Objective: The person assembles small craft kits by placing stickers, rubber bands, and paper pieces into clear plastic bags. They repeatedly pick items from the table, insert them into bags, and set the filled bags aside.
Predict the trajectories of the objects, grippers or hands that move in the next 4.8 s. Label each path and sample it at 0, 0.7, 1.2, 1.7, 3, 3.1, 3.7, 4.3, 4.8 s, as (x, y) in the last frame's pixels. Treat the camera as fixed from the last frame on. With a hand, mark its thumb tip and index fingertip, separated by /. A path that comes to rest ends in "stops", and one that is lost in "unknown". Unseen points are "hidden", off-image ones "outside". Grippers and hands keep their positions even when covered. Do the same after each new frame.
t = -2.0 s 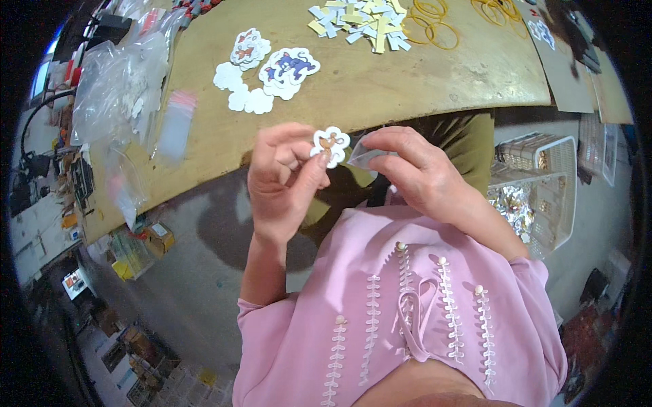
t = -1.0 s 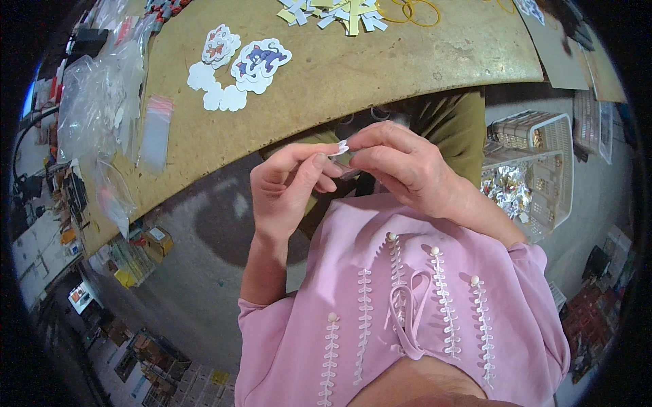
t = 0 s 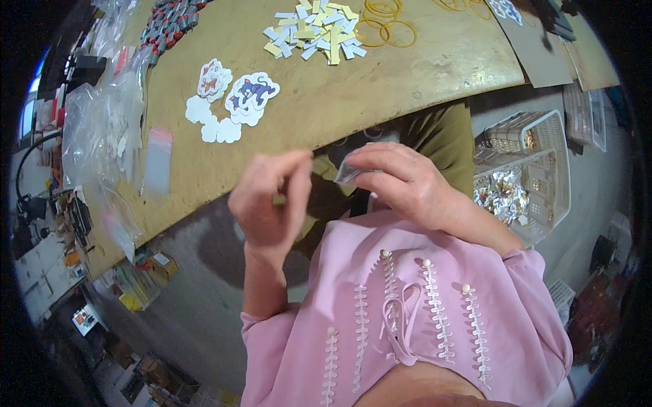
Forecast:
small clear zip bag: (349, 171) (374, 153) (377, 144) (372, 147) (371, 148) (375, 145) (374, 134) (404, 137) (407, 122)
left hand: (303, 160)/(305, 153) (311, 58)/(307, 55) (310, 56)/(305, 51) (353, 143)/(360, 130) (203, 16)/(192, 11) (203, 20)/(190, 16) (365, 135)/(369, 119) outside (393, 76)/(390, 62)
right hand: (371, 190)/(362, 177) (389, 174)/(386, 164) (394, 166)/(391, 151) (386, 158)/(380, 143) (392, 164)/(383, 154) (396, 162)/(386, 151) (384, 157)/(376, 144) (419, 165)/(416, 152) (418, 149)/(415, 135)

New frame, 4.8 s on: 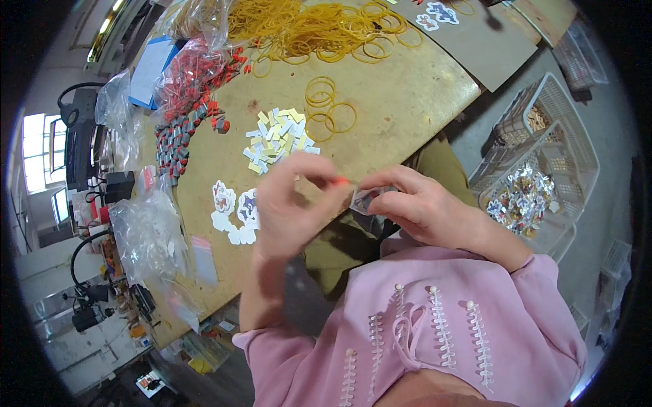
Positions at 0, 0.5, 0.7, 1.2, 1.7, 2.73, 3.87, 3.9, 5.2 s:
small clear zip bag: (367, 199) (365, 212) (371, 209) (375, 212) (375, 207) (350, 224) (346, 243) (346, 242) hidden
small red plastic piece: (341, 181) (367, 206) (375, 203) hidden hidden (344, 221) hidden hidden hidden
bunch of yellow rubber bands: (320, 105) (320, 105) (320, 105) (323, 113) (302, 108) (349, 229) (340, 250) (339, 250) hidden
left hand: (335, 173)/(326, 166) (315, 128)/(314, 108) (314, 121)/(311, 107) (312, 122)/(306, 116) (294, 114)/(293, 100) (339, 244)/(342, 234) (337, 242)/(333, 237) (335, 241)/(333, 238) (221, 249)/(213, 248)
right hand: (384, 217)/(374, 209) (385, 230)/(376, 220) (392, 229)/(382, 218) (396, 231)/(388, 218) (392, 223)/(387, 214) (365, 240)/(353, 238) (354, 234)/(345, 228) (353, 233)/(346, 225) (502, 148)/(504, 154)

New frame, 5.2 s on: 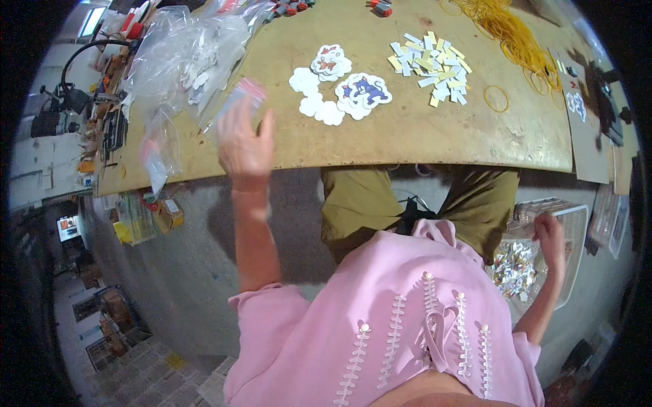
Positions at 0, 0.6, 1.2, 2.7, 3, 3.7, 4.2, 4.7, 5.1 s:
small clear zip bag: (238, 102) (327, 137) (424, 183) (426, 209) (427, 199) (424, 195) (424, 198) (418, 209) (418, 208)
large purple cartoon sticker: (365, 92) (365, 92) (365, 92) (370, 91) (369, 82) (437, 176) (418, 197) (417, 212) (419, 211)
left hand: (267, 111)/(260, 103) (316, 151)/(325, 144) (403, 196)/(414, 182) (366, 97)/(356, 83) (366, 92)/(356, 85) (411, 178)/(408, 171) (401, 200)/(406, 194) (338, 131)/(334, 113) (327, 121)/(322, 105)
right hand: (537, 221)/(535, 226) (438, 189)/(434, 197) (432, 189)/(431, 199) (439, 229)/(434, 217) (441, 221)/(434, 210) (434, 208)/(429, 193) (425, 224)/(417, 207) (435, 224)/(429, 211) (438, 223)/(433, 213)

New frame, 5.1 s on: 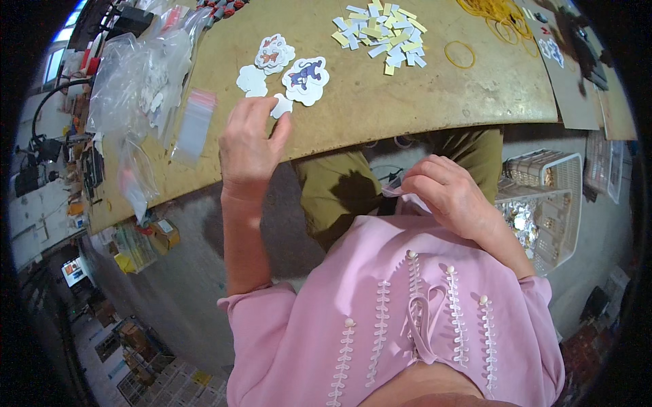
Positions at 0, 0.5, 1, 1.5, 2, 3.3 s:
small clear zip bag: (393, 186) (394, 177) (388, 154) (392, 166) (400, 162) (413, 153)
large purple cartoon sticker: (395, 189) (395, 180) (394, 165) hidden hidden hidden
small flower-shaped sticker: (260, 102) (258, 101) (380, 178) (393, 175) hidden hidden
yellow paper strip: (389, 70) (389, 70) (389, 70) (389, 70) (389, 70) (420, 152)
left hand: (282, 114)/(274, 100) (250, 106)/(249, 101) (358, 178)/(367, 159) (377, 182)/(379, 165) (384, 135)/(381, 129) (389, 163)/(407, 149)
right hand: (420, 198)/(411, 189) (417, 194)/(412, 184) (404, 192)/(398, 174) (399, 198)/(400, 183) (414, 192)/(414, 177) (423, 176)/(425, 161)

